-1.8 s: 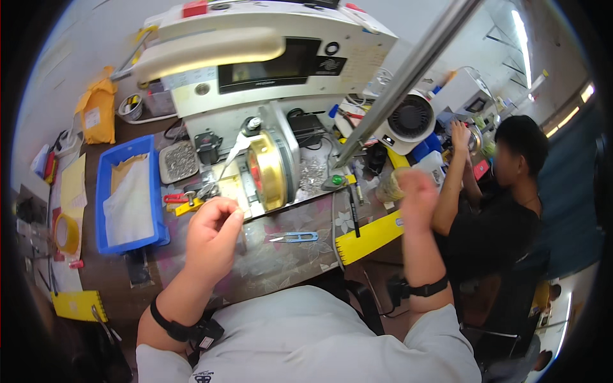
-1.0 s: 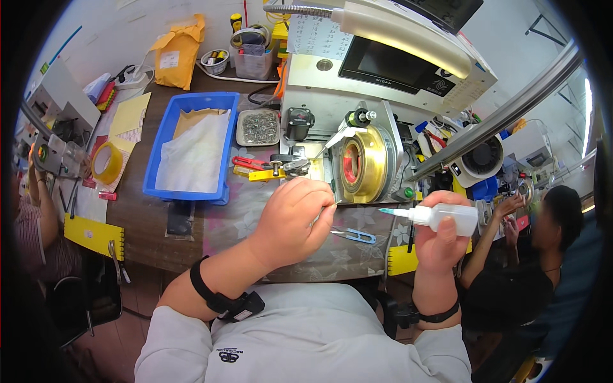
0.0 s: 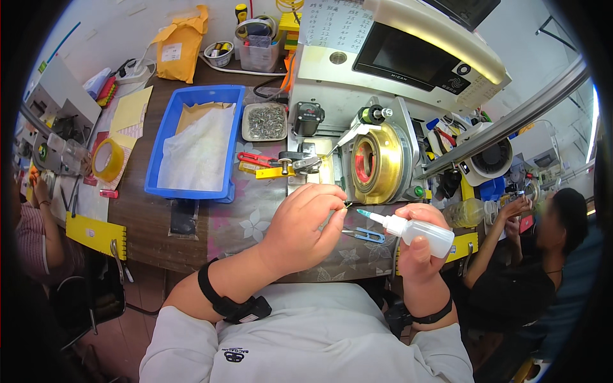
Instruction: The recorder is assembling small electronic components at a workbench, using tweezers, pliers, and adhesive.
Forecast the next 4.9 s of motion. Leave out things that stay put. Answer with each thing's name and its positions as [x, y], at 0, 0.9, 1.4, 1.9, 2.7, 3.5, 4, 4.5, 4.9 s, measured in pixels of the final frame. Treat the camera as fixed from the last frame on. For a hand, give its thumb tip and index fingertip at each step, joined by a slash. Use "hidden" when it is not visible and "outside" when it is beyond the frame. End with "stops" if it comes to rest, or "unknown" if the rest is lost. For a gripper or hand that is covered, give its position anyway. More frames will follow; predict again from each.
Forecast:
white squeeze glue bottle: [421, 236] [526, 218] [499, 208] stops
long black tweezers: [424, 228] [424, 228] [424, 228] [426, 238] [456, 257] [434, 241] [413, 227] [408, 224] [402, 216]
tiny metal component: [348, 204] [334, 204] [331, 202] [333, 201] [341, 194] [350, 203] stops
left hand: [339, 213]/[339, 208] [326, 210]/[326, 207] [326, 207]/[326, 204] [329, 205]/[330, 202] [336, 203]/[336, 199] [341, 209]/[342, 204] [342, 211]/[345, 206] stops
right hand: [415, 239]/[411, 212] [522, 210]/[521, 206] [480, 207]/[488, 205] [420, 235]/[422, 229] [434, 258]/[435, 244] [410, 242]/[413, 227] [385, 223]/[392, 211] [381, 220]/[388, 210] [372, 215]/[380, 203]

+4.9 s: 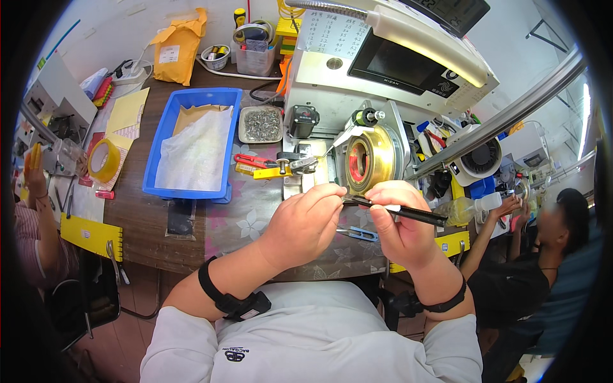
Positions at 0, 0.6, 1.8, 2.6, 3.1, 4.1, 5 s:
long black tweezers: [397, 209] [405, 215] [427, 218] stops
tiny metal component: [346, 199] [348, 199] [346, 203] [352, 206] [363, 234] [371, 240] [372, 244]
left hand: [337, 213]/[340, 201] [337, 209]/[341, 203] [335, 215]/[339, 211] [342, 210]/[347, 204] [352, 235]/[354, 230] [360, 247]/[364, 240] [357, 251]/[364, 244]
right hand: [367, 211]/[374, 199] [373, 213]/[381, 204] [399, 181]/[396, 170] [368, 244]/[371, 240] [369, 248]/[375, 242] [375, 245]/[380, 241] [372, 249]/[380, 244]

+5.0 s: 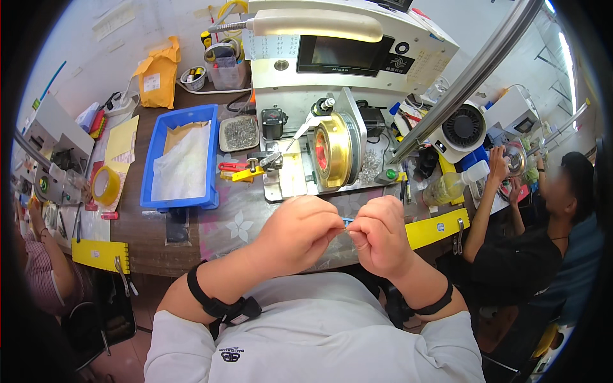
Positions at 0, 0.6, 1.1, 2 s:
tiny metal component: [346, 228] hidden hidden [374, 249]
left hand: [332, 237]/[337, 228] [325, 235]/[340, 226] [327, 240]/[338, 236] [368, 249]/[367, 247]
right hand: [347, 232]/[352, 227] [397, 209]/[406, 191] [390, 219]/[392, 222] [367, 251]/[367, 247]

